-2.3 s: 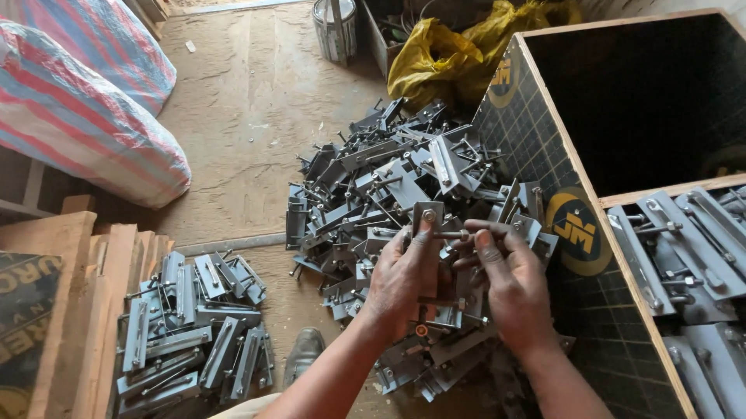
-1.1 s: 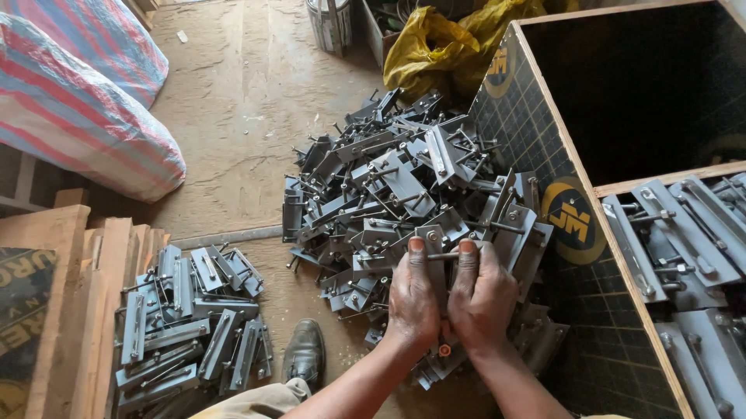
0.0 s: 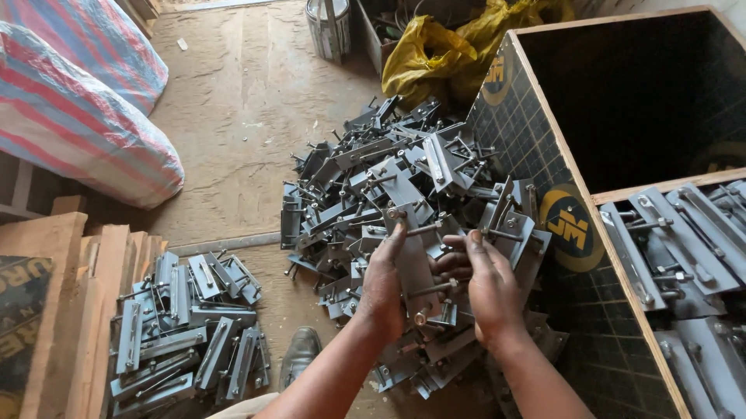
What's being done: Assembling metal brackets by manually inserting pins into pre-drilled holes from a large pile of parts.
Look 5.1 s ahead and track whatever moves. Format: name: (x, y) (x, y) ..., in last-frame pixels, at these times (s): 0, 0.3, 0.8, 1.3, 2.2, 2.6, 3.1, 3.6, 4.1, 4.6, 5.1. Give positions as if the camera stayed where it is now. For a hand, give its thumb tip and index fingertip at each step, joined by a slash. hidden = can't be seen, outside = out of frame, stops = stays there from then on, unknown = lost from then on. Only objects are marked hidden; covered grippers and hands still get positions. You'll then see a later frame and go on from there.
grey metal angle bracket with bolts: (413, 265) (419, 269) (422, 268) (423, 269) (421, 269) (423, 268) (403, 260) (397, 258) (396, 256) (402, 259) (403, 260)
left hand: (398, 224)/(432, 231) (404, 227)/(433, 249) (414, 224)/(435, 232) (435, 228)/(449, 243) (423, 226)/(437, 234) (435, 230)/(447, 241) (384, 216)/(407, 231) (378, 213)/(400, 227) (377, 214)/(396, 232) (383, 212)/(400, 229) (388, 216)/(404, 233)
right hand: (479, 231)/(444, 242) (469, 230)/(447, 244) (455, 248)/(450, 236) (456, 247)/(453, 255) (460, 244)/(452, 252) (454, 242)/(448, 261) (438, 265)/(435, 260) (434, 275)/(425, 269) (427, 278)/(428, 276) (430, 270)/(426, 273) (433, 273)/(434, 286)

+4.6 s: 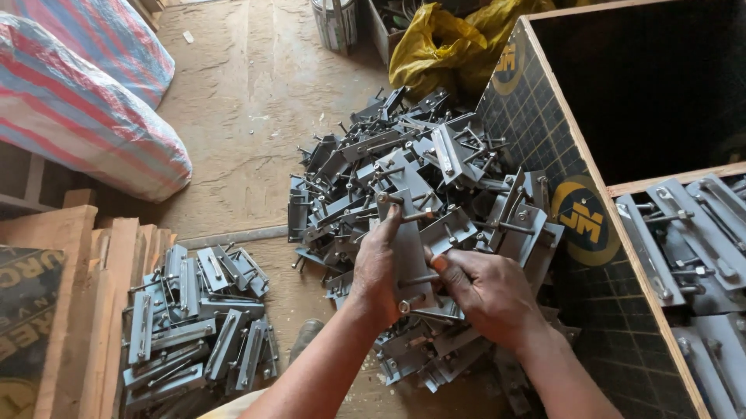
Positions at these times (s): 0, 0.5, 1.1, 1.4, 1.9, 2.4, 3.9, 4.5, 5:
grey metal angle bracket with bolts: (409, 254) (410, 254) (406, 254) (408, 255) (418, 253) (422, 258) (429, 260) stops
left hand: (390, 206)/(408, 224) (395, 210)/(411, 227) (391, 210)/(402, 228) (392, 211)/(408, 230) (427, 259)/(406, 237) (445, 250)/(424, 244) (449, 253)/(431, 254) stops
right hand: (438, 264)/(433, 267) (441, 268)/(442, 282) (436, 277)/(429, 274) (433, 279)/(434, 273) (458, 246)/(461, 236) (462, 244)/(459, 248) (470, 234)/(466, 251) (465, 240)/(454, 254) (472, 235)/(472, 229)

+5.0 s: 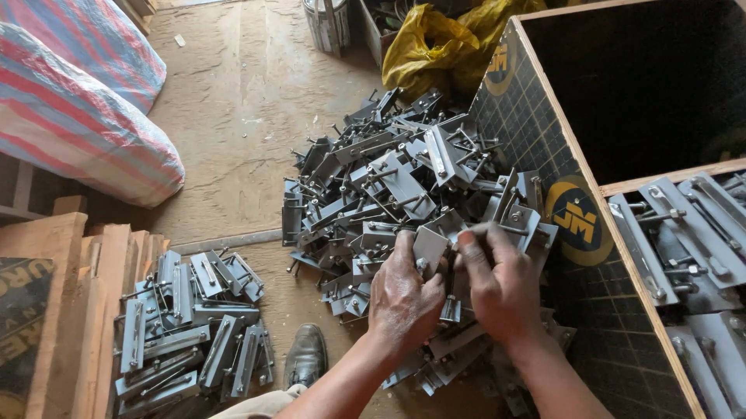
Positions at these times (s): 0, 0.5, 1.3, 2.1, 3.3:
grey metal angle bracket with bolts: (427, 263) (396, 264) (380, 274) (392, 279) (394, 278)
left hand: (447, 258)/(427, 258) (417, 241)/(403, 234) (384, 227)/(395, 244) (395, 232)/(397, 251) (394, 231)/(396, 249)
right hand: (467, 236)/(468, 230) (444, 260)/(443, 273) (414, 292)/(425, 296) (411, 296)/(418, 296) (413, 302)/(407, 292)

